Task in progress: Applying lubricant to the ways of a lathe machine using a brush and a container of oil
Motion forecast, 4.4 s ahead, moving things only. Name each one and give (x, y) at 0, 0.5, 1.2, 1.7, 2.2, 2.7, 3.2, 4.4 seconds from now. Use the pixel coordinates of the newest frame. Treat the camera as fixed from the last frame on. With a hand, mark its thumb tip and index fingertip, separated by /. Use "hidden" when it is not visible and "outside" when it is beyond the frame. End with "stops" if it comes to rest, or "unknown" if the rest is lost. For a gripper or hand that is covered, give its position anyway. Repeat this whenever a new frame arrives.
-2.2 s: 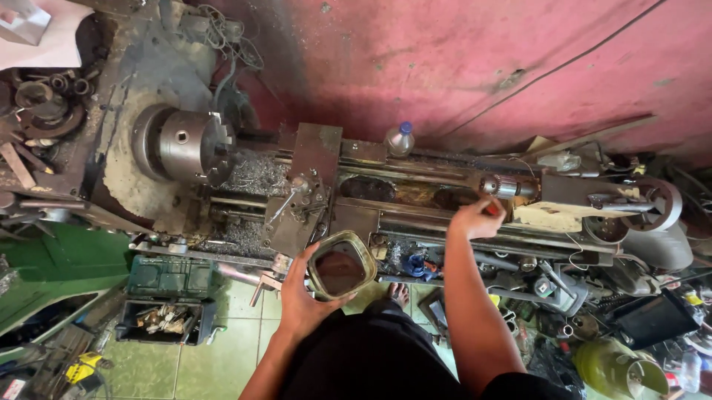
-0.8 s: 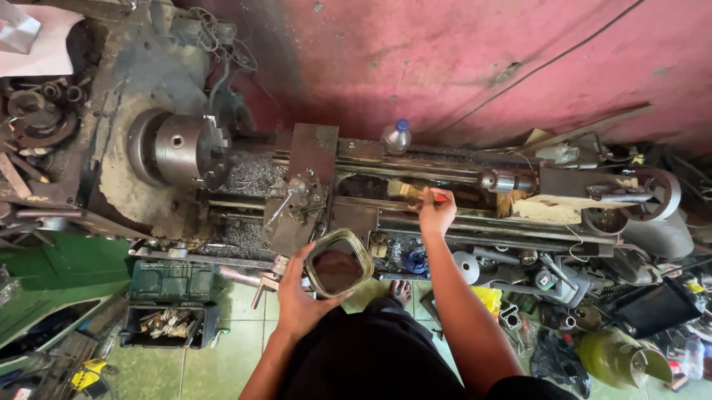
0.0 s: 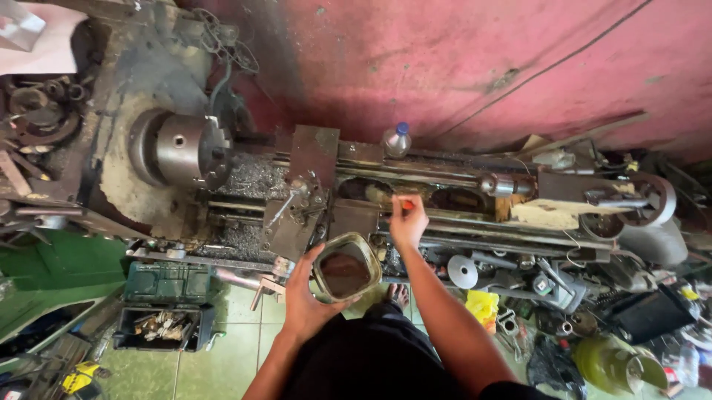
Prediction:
square plastic oil container: (347, 268) (334, 271) (329, 269) (339, 264) (371, 259) (366, 261) (350, 266) (338, 275)
paintbrush with red-tipped handle: (389, 199) (413, 189) (429, 198) (400, 192) (390, 255) (406, 246) (405, 197) (356, 183)
left hand: (356, 297)/(323, 245) (343, 301)/(308, 250) (338, 300)/(304, 249) (347, 296)/(318, 244) (375, 296)/(354, 235) (368, 297)/(346, 237) (355, 299)/(330, 244) (346, 308)/(315, 253)
right hand: (396, 196)/(399, 200) (421, 187)/(425, 191) (432, 197)/(436, 195) (413, 194)/(418, 194) (380, 262)/(381, 256) (430, 237)/(432, 237) (419, 194)/(419, 193) (351, 178)/(350, 178)

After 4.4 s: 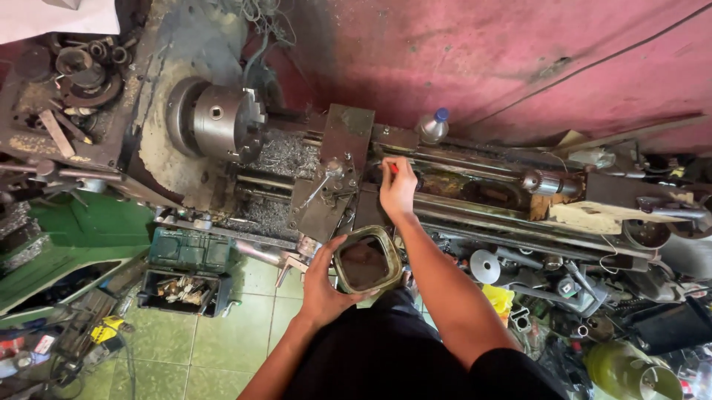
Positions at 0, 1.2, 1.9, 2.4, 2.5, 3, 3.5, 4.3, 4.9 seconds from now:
square plastic oil container: (367, 261) (381, 261) (376, 259) (387, 259) (384, 260) (371, 265) (365, 260) (387, 247) (387, 240)
paintbrush with red-tipped handle: (389, 168) (406, 179) (502, 186) (527, 211) (523, 209) (427, 178) (416, 187) (463, 223) (418, 251)
left hand: (373, 294)/(346, 236) (384, 294)/(362, 236) (379, 295)/(355, 234) (389, 293)/(369, 233) (386, 297)/(365, 237) (376, 296)/(351, 238) (370, 292)/(342, 236) (389, 281)/(367, 223) (399, 268)/(366, 223)
right hand: (385, 162)/(384, 162) (406, 178)/(405, 176) (511, 189)/(514, 187) (528, 205)/(532, 206) (522, 202)/(524, 202) (420, 184)/(424, 179) (417, 191)/(422, 190) (477, 231)/(487, 231) (414, 252)/(420, 252)

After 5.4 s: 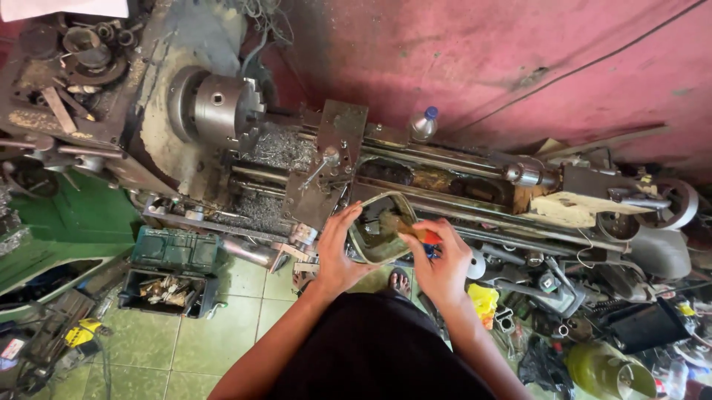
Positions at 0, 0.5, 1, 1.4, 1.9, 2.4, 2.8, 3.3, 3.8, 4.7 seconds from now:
square plastic oil container: (384, 228) (384, 230) (382, 229) (364, 239) (352, 245) (354, 242) (355, 245) (353, 247) (350, 245) (356, 248)
paintbrush with red-tipped handle: (408, 229) (408, 229) (405, 220) (422, 204) (405, 139) (405, 139) (387, 133) (388, 130) (411, 132) (383, 128)
left hand: (395, 261)/(362, 209) (394, 264)/(365, 213) (389, 261)/(362, 210) (369, 269)/(345, 220) (361, 272)/(330, 225) (362, 270)/(330, 222) (361, 274)/(330, 225) (360, 274)/(330, 227) (361, 270)/(327, 226) (367, 274)/(334, 227)
right hand: (403, 234)/(414, 228) (407, 234)/(417, 230) (419, 216)/(422, 215) (443, 194)/(440, 205) (414, 134)/(416, 137) (413, 136)/(415, 136) (391, 128)/(394, 130) (391, 127)/(392, 126) (410, 130)/(414, 125) (380, 123)/(385, 125)

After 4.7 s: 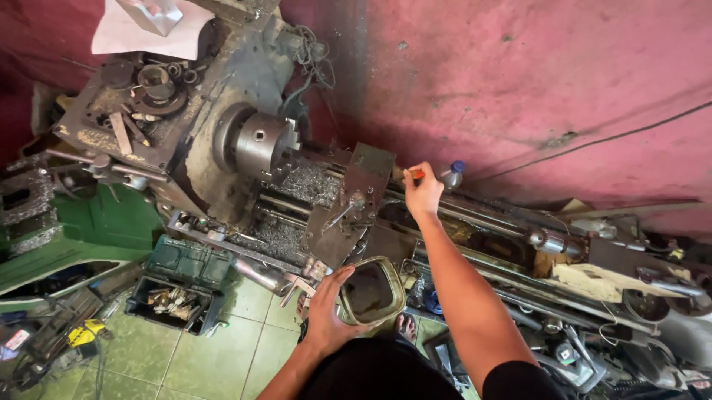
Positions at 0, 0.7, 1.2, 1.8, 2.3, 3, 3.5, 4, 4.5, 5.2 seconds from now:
square plastic oil container: (372, 292) (374, 294) (375, 296) (370, 297) (374, 295) (374, 295) (375, 295) (379, 296) (374, 294) (352, 288)
paintbrush with red-tipped handle: (409, 174) (423, 180) (418, 194) (438, 193) (451, 187) (442, 183) (455, 198) (453, 201) (448, 203) (442, 206)
left hand: (379, 321)/(352, 268) (379, 324)/(352, 271) (381, 328)/(356, 272) (376, 327)/(352, 272) (380, 329)/(357, 270) (381, 326)/(355, 269) (381, 326)/(356, 270) (383, 327)/(358, 270) (380, 325)/(355, 271) (351, 321)/(341, 261)
right hand: (407, 170)/(412, 173) (425, 177)/(428, 178) (426, 201)/(416, 194) (437, 190)/(437, 189) (459, 185)/(461, 184) (452, 181)/(454, 178) (454, 193)/(459, 196) (459, 197)/(461, 198) (455, 201)/(458, 200) (448, 206)/(451, 205)

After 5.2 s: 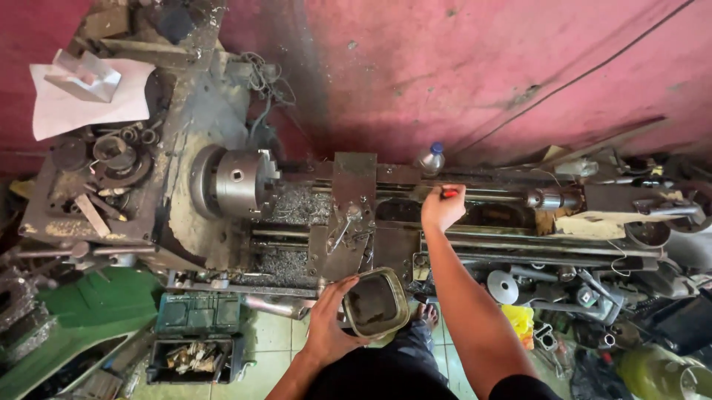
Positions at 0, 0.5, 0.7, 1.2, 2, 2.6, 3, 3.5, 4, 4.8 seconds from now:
square plastic oil container: (375, 302) (380, 298) (385, 297) (397, 298) (394, 301) (394, 297) (391, 293) (395, 292) (395, 296) (394, 304)
paintbrush with red-tipped handle: (436, 193) (422, 184) (427, 188) (409, 189) (399, 170) (402, 169) (404, 170) (409, 179) (413, 177) (410, 164)
left hand: (383, 335)/(356, 279) (388, 332)/(361, 273) (392, 328)/(364, 272) (407, 331)/(375, 278) (404, 331)/(370, 280) (405, 329)/(370, 276) (402, 324)/(366, 272) (405, 324)/(371, 271) (406, 327)/(373, 274) (405, 336)/(369, 281)
right hand: (442, 192)/(444, 190) (427, 178)/(432, 180) (434, 185)/(437, 184) (414, 186)/(412, 185) (399, 166)/(404, 168) (403, 164)/(406, 163) (417, 167)/(415, 165) (416, 177)/(419, 177) (412, 177)/(413, 173) (416, 162)/(414, 163)

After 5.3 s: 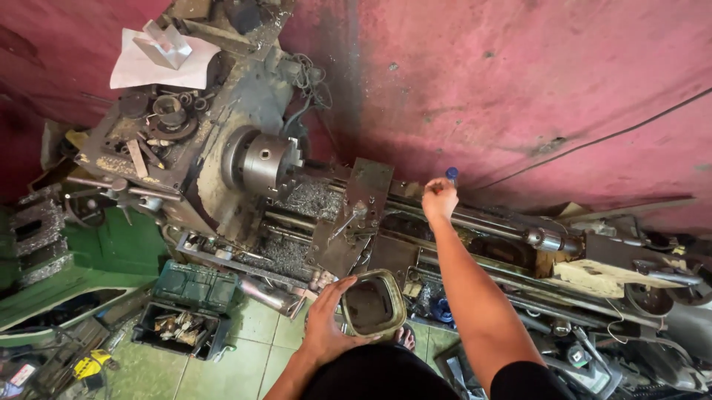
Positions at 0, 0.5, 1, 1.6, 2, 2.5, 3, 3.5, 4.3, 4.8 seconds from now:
paintbrush with red-tipped handle: (423, 189) (429, 195) (418, 199) (431, 197) (439, 195) (437, 200) (413, 214) (415, 214) (410, 210) (412, 206)
right hand: (432, 189)/(428, 186) (435, 193)/(437, 187) (428, 198)/(428, 190) (441, 195)/(447, 189) (446, 191)/(451, 190) (441, 200)/(448, 196) (415, 212)/(411, 213) (423, 222)/(416, 219) (410, 215)/(411, 208) (414, 207)/(416, 203)

